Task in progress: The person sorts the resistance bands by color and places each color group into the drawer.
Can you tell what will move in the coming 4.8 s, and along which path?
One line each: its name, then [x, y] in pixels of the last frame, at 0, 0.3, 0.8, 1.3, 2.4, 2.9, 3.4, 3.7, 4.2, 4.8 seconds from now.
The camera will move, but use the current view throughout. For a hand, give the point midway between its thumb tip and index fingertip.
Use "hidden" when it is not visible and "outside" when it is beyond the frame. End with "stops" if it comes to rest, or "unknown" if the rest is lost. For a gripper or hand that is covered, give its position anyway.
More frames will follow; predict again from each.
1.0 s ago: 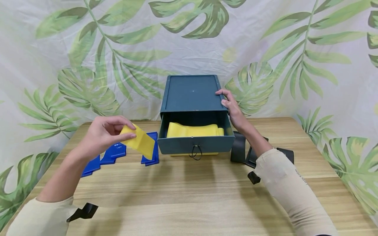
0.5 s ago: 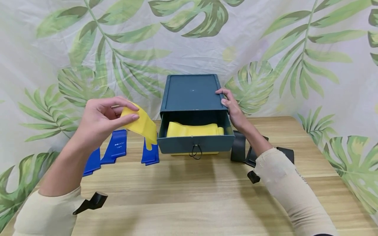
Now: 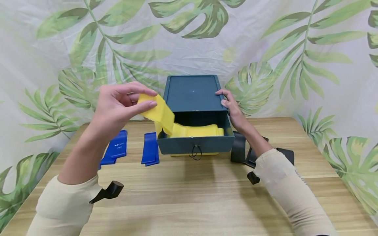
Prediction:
yellow resistance band: [159, 113] [166, 112] [193, 97] [214, 106] [194, 127] stops
left hand: [148, 102] [160, 98] [184, 83] [210, 91] [184, 118] [177, 123] [173, 119] [179, 126] [190, 159] [189, 151]

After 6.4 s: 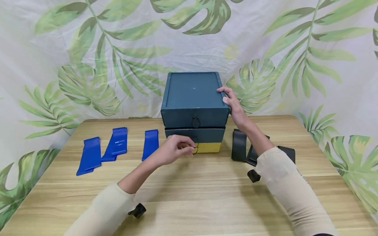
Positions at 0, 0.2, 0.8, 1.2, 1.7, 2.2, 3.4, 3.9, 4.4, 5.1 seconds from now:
teal drawer with loop handle: [196, 136] [196, 139] [195, 151] [196, 154] stops
blue resistance band: [151, 144] [151, 144] [151, 144] [151, 144] [151, 144] [151, 144] [153, 147] [152, 144] [149, 141] [160, 129]
left hand: [188, 149] [189, 155] [187, 174] [187, 178] [158, 172] [145, 135] [145, 131] [142, 128] [141, 126] [141, 114]

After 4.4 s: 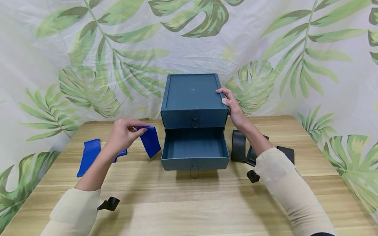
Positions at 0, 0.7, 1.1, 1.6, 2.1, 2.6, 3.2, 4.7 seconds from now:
blue resistance band: [151, 141] [152, 128] [155, 124] [173, 127] [209, 130] [216, 123] [217, 139] [192, 153]
left hand: [142, 127] [141, 116] [144, 112] [164, 110] [200, 114] [210, 110] [210, 132] [139, 125]

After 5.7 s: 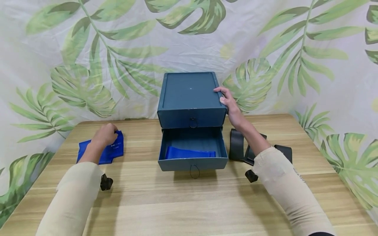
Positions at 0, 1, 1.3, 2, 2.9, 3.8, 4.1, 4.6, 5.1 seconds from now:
blue resistance band: [115, 147] [127, 131] [131, 129] [141, 129] [162, 121] [217, 131] [217, 140] [193, 149] [189, 150]
left hand: [111, 132] [118, 116] [124, 115] [133, 115] [152, 107] [214, 118] [208, 127] [184, 139] [172, 142]

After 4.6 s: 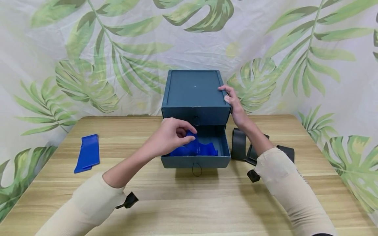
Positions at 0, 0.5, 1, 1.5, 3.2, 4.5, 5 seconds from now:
blue resistance band: [88, 154] [88, 154] [88, 154] [88, 154] hidden [132, 131] [147, 131]
left hand: [188, 137] [176, 140] [171, 140] [139, 127] unknown

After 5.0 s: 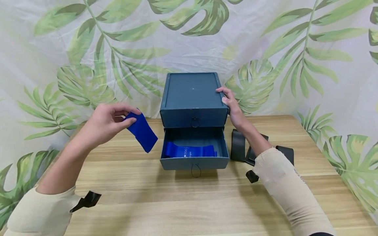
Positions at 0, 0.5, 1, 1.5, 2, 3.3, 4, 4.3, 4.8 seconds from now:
teal drawer with loop handle: [195, 158] [195, 158] [195, 158] [195, 158] [195, 158] [195, 158] [195, 158] [195, 147] [201, 134]
blue resistance band: [142, 131] [153, 124] [166, 125] [180, 124] [205, 133] [191, 150] [189, 145] [189, 145] hidden
left hand: [131, 117] [141, 112] [155, 113] [173, 114] [202, 121] [173, 145] [189, 178] [190, 164] [188, 136]

